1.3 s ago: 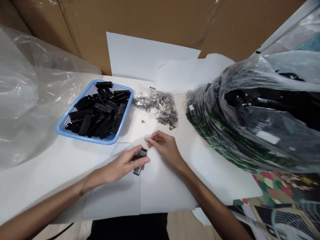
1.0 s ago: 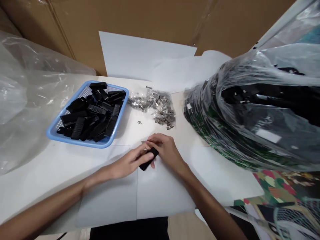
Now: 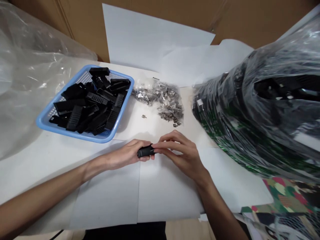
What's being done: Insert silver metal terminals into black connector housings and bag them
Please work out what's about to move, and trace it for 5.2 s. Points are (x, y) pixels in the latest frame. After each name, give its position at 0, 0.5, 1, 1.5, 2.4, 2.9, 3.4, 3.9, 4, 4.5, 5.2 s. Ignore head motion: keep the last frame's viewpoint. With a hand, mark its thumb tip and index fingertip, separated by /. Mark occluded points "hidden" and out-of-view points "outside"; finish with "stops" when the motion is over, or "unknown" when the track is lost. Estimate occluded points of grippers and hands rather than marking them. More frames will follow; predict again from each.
black connector housing: (146, 151) (148, 149) (149, 147) (149, 146) (150, 150) (148, 146) (144, 147) (145, 146) (145, 147) (146, 145) (138, 141)
flat silver metal strip: (151, 141) (148, 149) (148, 148) (148, 146) (148, 150) hidden hidden hidden hidden hidden hidden
small silver terminal: hidden hidden hidden (173, 125) (173, 122) (173, 124) (154, 143) (154, 143) hidden hidden hidden
left hand: (153, 143)/(154, 154) (150, 140)/(151, 150) (150, 138)/(153, 149) (151, 138)/(158, 147) (156, 138)/(163, 150) (158, 152)/(154, 144) (149, 152)/(152, 143) (149, 152)/(152, 140) (148, 152)/(156, 140) (147, 153)/(160, 148) (148, 138)/(149, 139)
right hand: (158, 148)/(151, 145) (152, 151)/(146, 145) (156, 145)/(153, 136) (174, 125)/(174, 124) (175, 123)/(172, 124) (175, 125)/(174, 125) (158, 144)/(155, 143) (154, 151)/(151, 141) (154, 152)/(151, 140) (156, 150)/(152, 144) (156, 146)/(146, 136)

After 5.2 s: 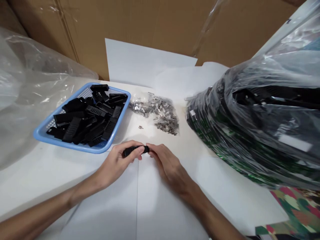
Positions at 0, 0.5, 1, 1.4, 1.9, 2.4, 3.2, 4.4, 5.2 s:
black connector housing: (136, 151) (142, 152) (136, 156) (138, 152) (140, 157) (144, 166) (145, 163) (139, 161) hidden
small silver terminal: (141, 127) (141, 127) (150, 133) (155, 147) (156, 154) (154, 160) hidden hidden hidden
left hand: (145, 147)/(147, 149) (147, 160)/(147, 146) (143, 145)/(150, 150) (143, 143)/(146, 150) (147, 160)/(148, 153) (148, 167)/(152, 159) (148, 170)/(159, 160) (151, 155)/(150, 161) (130, 130)/(123, 123)
right hand: (154, 156)/(143, 145) (147, 133)/(141, 123) (152, 135)/(148, 136) (158, 149)/(156, 146) (157, 156)/(157, 151) (156, 159)/(154, 150) (156, 165)/(152, 158) (154, 162)/(147, 159) unknown

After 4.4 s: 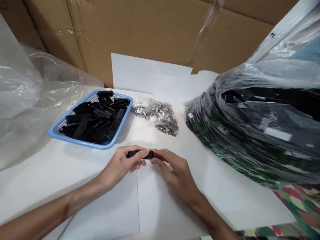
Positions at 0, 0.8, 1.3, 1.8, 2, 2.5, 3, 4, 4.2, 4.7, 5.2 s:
black connector housing: (141, 155) hidden hidden (318, 83) (318, 83) (318, 83) hidden hidden hidden hidden hidden
black connector housing: hidden hidden hidden (79, 120) (71, 131) (117, 176) (125, 171) (122, 172) (123, 171) (124, 171) (124, 162)
bunch of silver terminals: hidden hidden hidden hidden hidden hidden hidden (141, 104) (145, 102) (135, 127) (135, 128)
left hand: (151, 150)/(150, 157) (133, 125)/(127, 121) (115, 123)/(106, 126) (93, 117)/(88, 120) (91, 131)/(91, 130) (122, 178)/(125, 167) (135, 172)/(135, 163) (132, 172)/(134, 165) (133, 172)/(134, 165) (133, 172)/(135, 164) (135, 170)/(132, 150)

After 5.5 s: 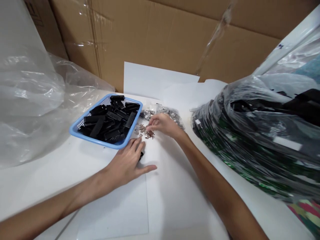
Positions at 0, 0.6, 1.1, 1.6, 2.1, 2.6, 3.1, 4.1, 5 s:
black connector housing: (141, 156) (141, 156) (141, 156) (141, 156) (141, 156) (141, 156) (140, 163) (136, 158) (148, 156)
flat silver metal strip: hidden hidden hidden hidden hidden hidden hidden (143, 158) (152, 158)
bunch of silver terminals: (146, 131) (150, 132) (150, 132) (149, 131) (150, 131) (151, 135) (147, 134) stops
left hand: (157, 168)/(147, 146) (158, 135)/(151, 132) (155, 137)/(149, 129) (154, 132)/(149, 126) (157, 134)/(153, 126) (158, 137)/(155, 133) (140, 168)/(141, 151) (138, 160)/(139, 150) (153, 151)/(152, 160)
right hand: (146, 130)/(149, 128) (152, 123)/(147, 124) (153, 122)/(149, 124) (157, 125)/(153, 125) (157, 120)/(154, 122) (156, 121)/(154, 123) (157, 150)/(157, 154) (149, 155)/(146, 157) (158, 160)/(148, 154)

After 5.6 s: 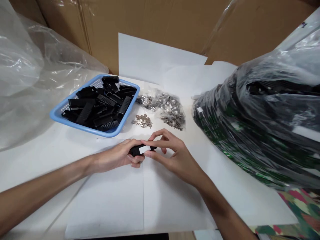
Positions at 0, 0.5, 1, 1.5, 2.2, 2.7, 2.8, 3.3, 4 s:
small silver terminal: hidden hidden (153, 134) (156, 138) (155, 143) (154, 140) (152, 142) (150, 145) (152, 145)
left hand: (148, 141)/(149, 154) (146, 138)/(156, 154) (146, 140)/(147, 160) (151, 148)/(153, 146) (145, 149)/(147, 141) (144, 149)/(147, 142) (144, 149)/(146, 141) (143, 151)/(147, 145) (143, 153)/(146, 148)
right hand: (148, 149)/(142, 140) (153, 133)/(148, 130) (154, 135)/(152, 137) (157, 138)/(158, 137) (156, 142)/(157, 144) (156, 141)/(156, 138) (153, 142)/(154, 141) (149, 145)/(153, 139) (151, 146)/(151, 147)

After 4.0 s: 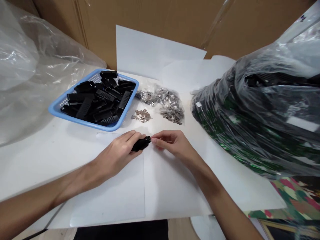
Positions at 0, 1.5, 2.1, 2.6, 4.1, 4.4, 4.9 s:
black connector housing: (141, 144) (135, 135) (137, 140) (137, 140) (139, 143) stops
bunch of silver terminals: hidden (174, 113) (174, 113) (170, 114) (168, 120) stops
left hand: (142, 146)/(146, 141) (144, 133)/(146, 137) (146, 137)/(143, 147) (148, 139)/(144, 147) (150, 143)/(147, 147) stops
right hand: (150, 139)/(149, 140) (149, 140)/(144, 133) (154, 140)/(152, 135) (166, 117)/(167, 112) (168, 115)/(167, 114) (183, 114)/(178, 116) (179, 121)/(179, 122)

